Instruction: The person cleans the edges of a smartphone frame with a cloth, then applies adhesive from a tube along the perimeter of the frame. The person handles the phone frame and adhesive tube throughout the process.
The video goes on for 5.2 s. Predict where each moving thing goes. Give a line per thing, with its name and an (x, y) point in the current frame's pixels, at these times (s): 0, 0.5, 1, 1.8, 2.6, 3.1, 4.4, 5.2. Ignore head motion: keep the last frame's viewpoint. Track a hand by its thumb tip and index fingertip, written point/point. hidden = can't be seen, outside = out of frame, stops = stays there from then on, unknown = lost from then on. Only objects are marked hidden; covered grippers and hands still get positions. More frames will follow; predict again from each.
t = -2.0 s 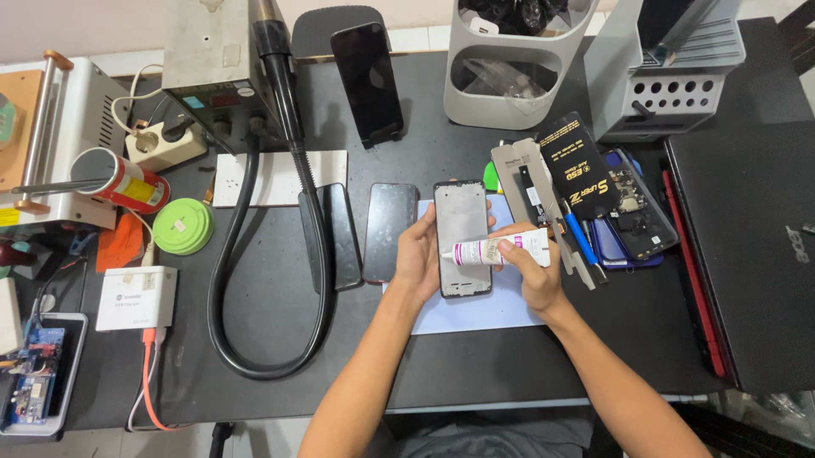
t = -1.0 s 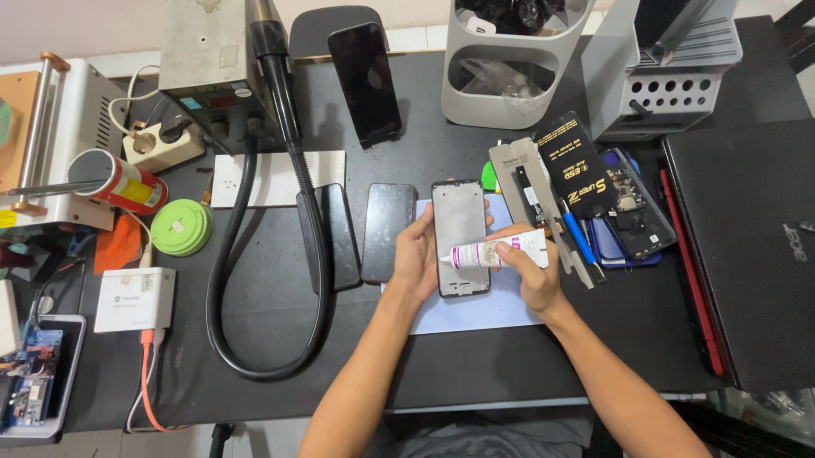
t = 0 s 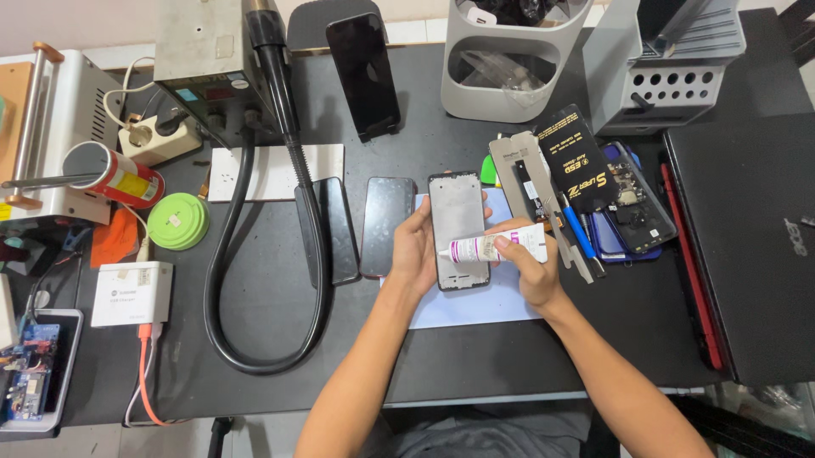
white and magenta adhesive tube: (494, 247) (494, 247) (494, 251) (501, 250) (541, 214) (520, 225) (513, 227) (513, 229)
left hand: (427, 194)/(466, 183) (423, 193)/(466, 183) (419, 191)/(464, 182) (417, 190)/(463, 180) (428, 197)/(480, 192) (430, 202)/(484, 206) (426, 207)/(464, 202) (426, 207)/(464, 203)
right hand: (503, 243)/(490, 238) (503, 244)/(491, 239) (502, 247)/(490, 242) (507, 246)/(495, 240) (526, 219)/(542, 196) (504, 238)/(522, 206) stops

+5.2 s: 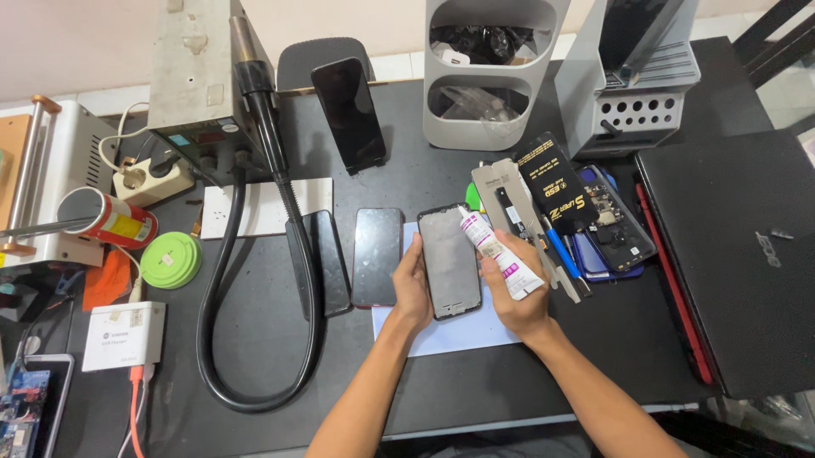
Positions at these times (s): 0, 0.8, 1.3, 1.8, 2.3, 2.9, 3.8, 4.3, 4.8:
white and magenta adhesive tube: (498, 253) (499, 252) (502, 251) (506, 252) (508, 255) (510, 256) (513, 257) (530, 231) (557, 219)
right hand: (489, 262)/(500, 233) (492, 260)/(502, 232) (494, 261)/(505, 233) (496, 260)/(509, 234) (499, 263)/(515, 235) (505, 266)/(518, 239) (506, 265)/(520, 237) (529, 236)/(528, 221) (566, 208)/(550, 230)

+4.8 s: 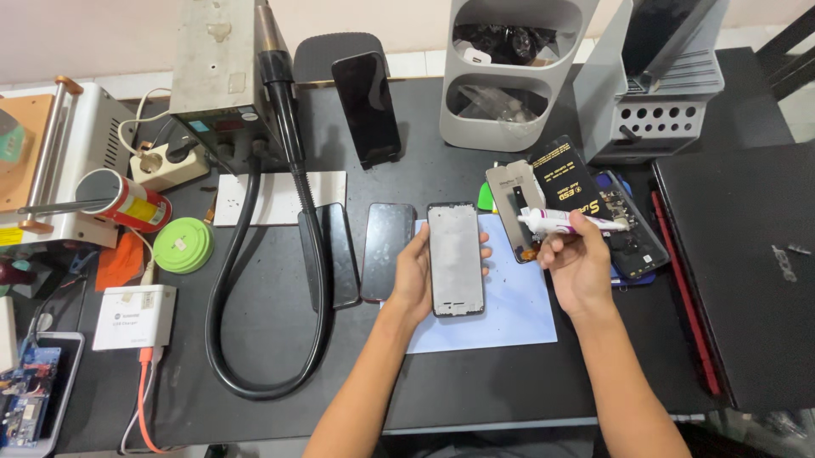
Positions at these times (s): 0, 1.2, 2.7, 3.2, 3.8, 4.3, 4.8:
white and magenta adhesive tube: (570, 223) (518, 253) (510, 257) stops
right hand: (581, 212)/(563, 234) (501, 246)/(528, 236) outside/(519, 452) (489, 257)/(496, 249) (495, 234)/(504, 228) (504, 212)/(505, 209) (538, 214)/(540, 209)

